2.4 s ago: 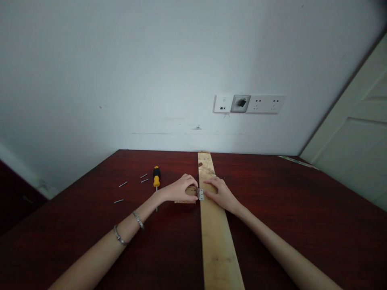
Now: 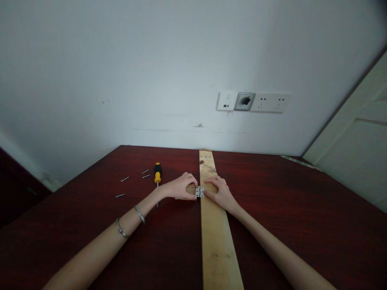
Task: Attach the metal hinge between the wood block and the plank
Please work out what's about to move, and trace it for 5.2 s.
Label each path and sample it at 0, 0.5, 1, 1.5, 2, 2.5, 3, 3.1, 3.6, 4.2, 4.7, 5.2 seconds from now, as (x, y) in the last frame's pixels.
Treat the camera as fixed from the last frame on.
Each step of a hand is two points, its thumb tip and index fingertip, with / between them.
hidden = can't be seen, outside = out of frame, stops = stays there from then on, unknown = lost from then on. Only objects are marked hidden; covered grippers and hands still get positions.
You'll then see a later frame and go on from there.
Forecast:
right hand: (205, 191)/(204, 184) (205, 191)/(204, 184) (204, 191)/(205, 183) (204, 190)/(204, 184) (203, 194)/(202, 186) (200, 198)/(199, 185) stops

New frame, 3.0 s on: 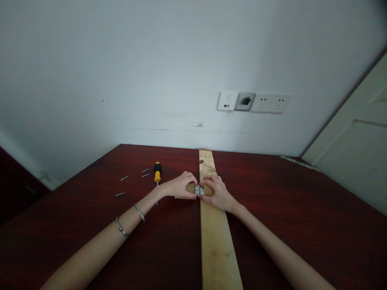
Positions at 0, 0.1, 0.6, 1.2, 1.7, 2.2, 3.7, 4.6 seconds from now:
right hand: (200, 197)/(199, 186) (200, 197)/(199, 186) (200, 197)/(199, 187) (199, 197)/(198, 186) (200, 196)/(199, 187) (199, 197)/(198, 187) (199, 197)/(198, 186) (206, 185)/(204, 181)

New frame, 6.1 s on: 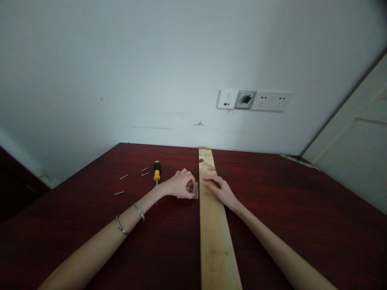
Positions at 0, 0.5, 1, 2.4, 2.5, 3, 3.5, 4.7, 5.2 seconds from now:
left hand: (193, 197)/(193, 186) (198, 195)/(199, 182) (199, 192)/(200, 180) (200, 197)/(198, 187) stops
right hand: (206, 184)/(203, 180) (207, 187)/(203, 178) (199, 193)/(199, 180) (206, 187)/(202, 179) (206, 185)/(203, 177) (204, 188)/(202, 179) stops

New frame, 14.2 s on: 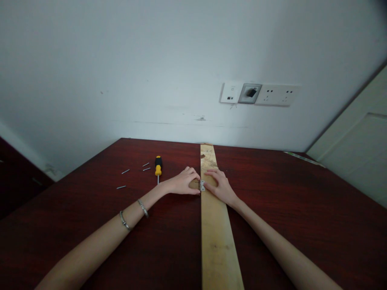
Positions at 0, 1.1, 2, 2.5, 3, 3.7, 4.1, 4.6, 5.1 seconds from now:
silver screw: (121, 187) (121, 187) (121, 187) (121, 187) (121, 187) (121, 187) (121, 189) (122, 188) (134, 177)
left hand: (199, 195)/(199, 183) (198, 194)/(198, 183) (198, 194)/(200, 181) (198, 187)/(200, 176) (200, 180)/(205, 174) (110, 190)/(113, 188) (119, 190)/(119, 191) (119, 189)/(118, 192) (132, 178)/(131, 180)
right hand: (205, 183)/(204, 175) (205, 183)/(204, 175) (205, 182)/(204, 175) (216, 172)/(213, 170) (224, 171)/(220, 169) stops

